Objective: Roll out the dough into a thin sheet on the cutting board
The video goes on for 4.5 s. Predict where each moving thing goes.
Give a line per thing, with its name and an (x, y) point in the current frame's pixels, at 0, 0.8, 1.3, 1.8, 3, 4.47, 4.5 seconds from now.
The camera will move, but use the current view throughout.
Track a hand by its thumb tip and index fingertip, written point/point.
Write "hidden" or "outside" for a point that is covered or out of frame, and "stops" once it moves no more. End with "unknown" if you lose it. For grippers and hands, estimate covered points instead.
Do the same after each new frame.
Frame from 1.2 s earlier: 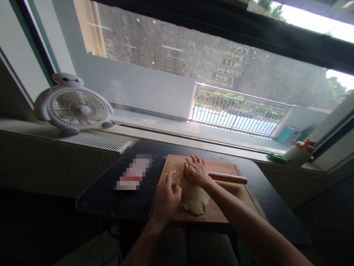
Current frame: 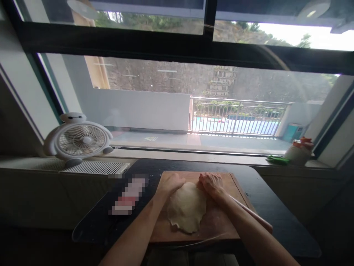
pale dough sheet: (188, 207) (196, 210) (197, 210) (197, 208) (197, 208) (188, 209) (188, 210)
wooden rolling pin with red label: (233, 201) (225, 198) (222, 197) (222, 192) (221, 188) (214, 187) (213, 187)
left hand: (184, 181)/(183, 186) (183, 192)/(181, 180) (181, 193)/(180, 181) (183, 194)/(181, 181) (182, 194)/(181, 181) (174, 193)/(171, 180) (173, 194)/(171, 181)
right hand: (202, 175)/(205, 180) (195, 183)/(196, 186) (193, 180)/(194, 181) (194, 175)/(196, 177) (194, 172)/(196, 173) (187, 175)/(189, 178) (186, 174)/(188, 177)

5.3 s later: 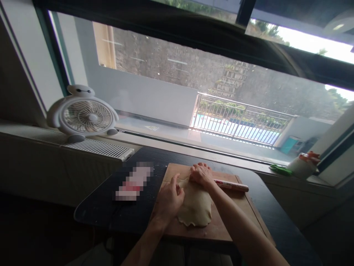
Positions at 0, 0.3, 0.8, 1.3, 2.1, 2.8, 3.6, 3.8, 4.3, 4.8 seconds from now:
wooden rolling pin with red label: (219, 183) (221, 190) (220, 182) (221, 186) (246, 192) (229, 190) (228, 191) (229, 194) (228, 190) (235, 189)
right hand: (194, 167)/(195, 170) (194, 175)/(195, 174) (197, 168)/(197, 168) (198, 171)/(198, 173) (222, 176)/(220, 177) (204, 170)/(204, 173) (202, 173)/(201, 174) (200, 180)/(201, 173) (201, 175)/(200, 174) unknown

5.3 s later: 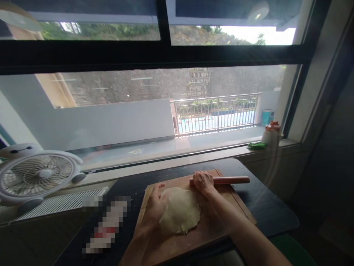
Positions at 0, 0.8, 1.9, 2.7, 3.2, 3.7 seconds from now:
pale dough sheet: (180, 211) (181, 217) (181, 218) (181, 216) (180, 218) (182, 213)
wooden rolling pin with red label: (220, 181) (206, 186) (204, 185) (205, 186) (205, 185) (221, 184)
left hand: (168, 192)/(166, 184) (163, 207)/(161, 196) (163, 208)/(161, 196) (164, 207)/(160, 196) (162, 204)/(160, 194) (173, 193)/(173, 199)
right hand: (196, 173)/(197, 178) (180, 178)/(182, 180) (178, 179)/(180, 182) (177, 180)/(180, 182) (179, 179)/(181, 179) (198, 178)/(200, 180)

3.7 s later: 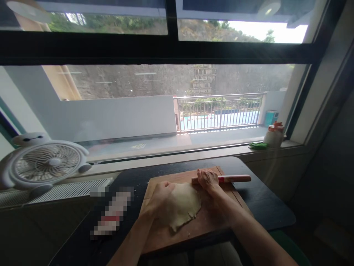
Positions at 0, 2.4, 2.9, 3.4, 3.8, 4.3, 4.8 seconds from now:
wooden rolling pin with red label: (221, 180) (209, 179) (209, 181) (209, 184) (212, 178) (206, 185) (202, 185)
left hand: (175, 186)/(174, 192) (171, 195)/(167, 186) (171, 195)/(166, 185) (171, 195)/(167, 185) (177, 185)/(174, 177) (168, 199)/(164, 186) (166, 201)/(162, 187)
right hand: (199, 173)/(201, 175) (186, 168)/(188, 170) (184, 173)/(187, 174) (182, 180)/(184, 175) (189, 169)/(191, 174) (183, 170)/(185, 177) (182, 174)/(183, 180)

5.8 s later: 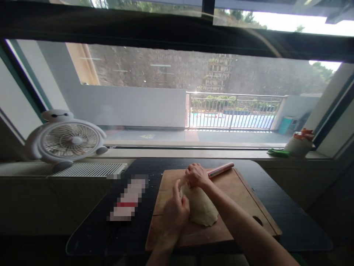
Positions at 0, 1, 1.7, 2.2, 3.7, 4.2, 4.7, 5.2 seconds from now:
wooden rolling pin with red label: (210, 174) (208, 172) (209, 172) (227, 178) (221, 193) (222, 190) (234, 184) (230, 184)
left hand: (183, 196)/(178, 180) (183, 196)/(177, 179) (183, 193)/(179, 179) (186, 181)/(182, 173) (179, 193)/(176, 179) (178, 193)/(175, 179) (188, 180)/(185, 174) (185, 188)/(182, 179)
right hand: (188, 170)/(189, 172) (184, 168)/(184, 168) (186, 166)/(187, 170) (214, 168)/(214, 175) (187, 180)/(188, 175) (189, 173)/(191, 171) (205, 165)/(206, 169) unknown

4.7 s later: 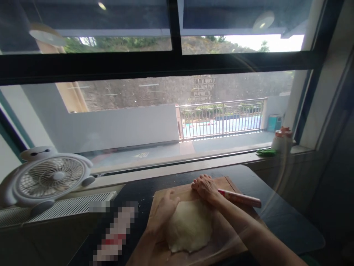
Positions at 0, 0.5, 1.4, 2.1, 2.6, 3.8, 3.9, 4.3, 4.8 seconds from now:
wooden rolling pin with red label: (226, 194) (222, 195) (214, 197) (212, 193) (214, 201) (213, 201) (213, 195) (231, 191) (211, 200)
left hand: (178, 199)/(176, 193) (176, 210)/(172, 199) (175, 216)/(171, 202) (174, 217)/(171, 202) (175, 218)/(172, 202) (174, 219)/(171, 202) (175, 216)/(171, 201) (183, 196)/(182, 186) (172, 214)/(169, 201)

